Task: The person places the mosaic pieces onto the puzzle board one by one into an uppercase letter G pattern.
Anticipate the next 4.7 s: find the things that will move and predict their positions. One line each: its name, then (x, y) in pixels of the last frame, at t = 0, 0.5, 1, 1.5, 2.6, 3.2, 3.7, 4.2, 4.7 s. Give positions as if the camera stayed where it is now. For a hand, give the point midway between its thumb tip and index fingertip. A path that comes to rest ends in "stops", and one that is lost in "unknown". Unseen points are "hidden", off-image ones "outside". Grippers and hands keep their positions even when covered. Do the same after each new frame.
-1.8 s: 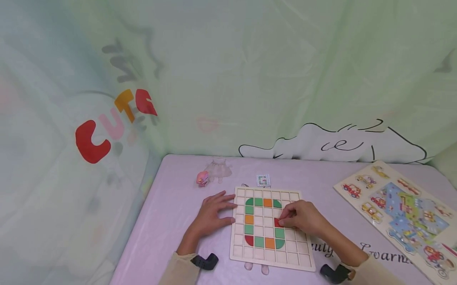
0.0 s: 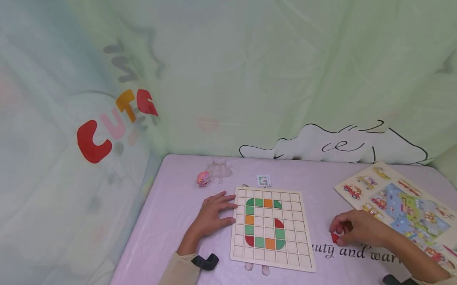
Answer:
red quarter-circle mosaic piece: (335, 237) (335, 238) (334, 236) (330, 232) (291, 220) (274, 223) (269, 223) stops
right hand: (343, 236) (344, 237) (342, 236) (338, 231) (301, 220) (286, 220) (280, 219) stops

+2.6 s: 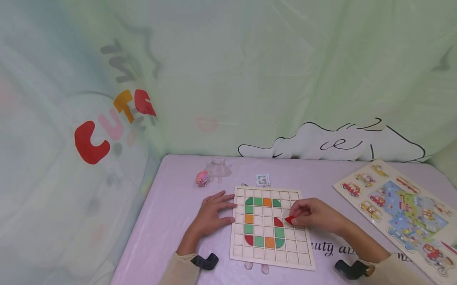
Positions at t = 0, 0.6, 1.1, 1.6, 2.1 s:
red quarter-circle mosaic piece: (290, 219) (274, 222) (269, 222) stops
right hand: (301, 219) (285, 218) (279, 218) stops

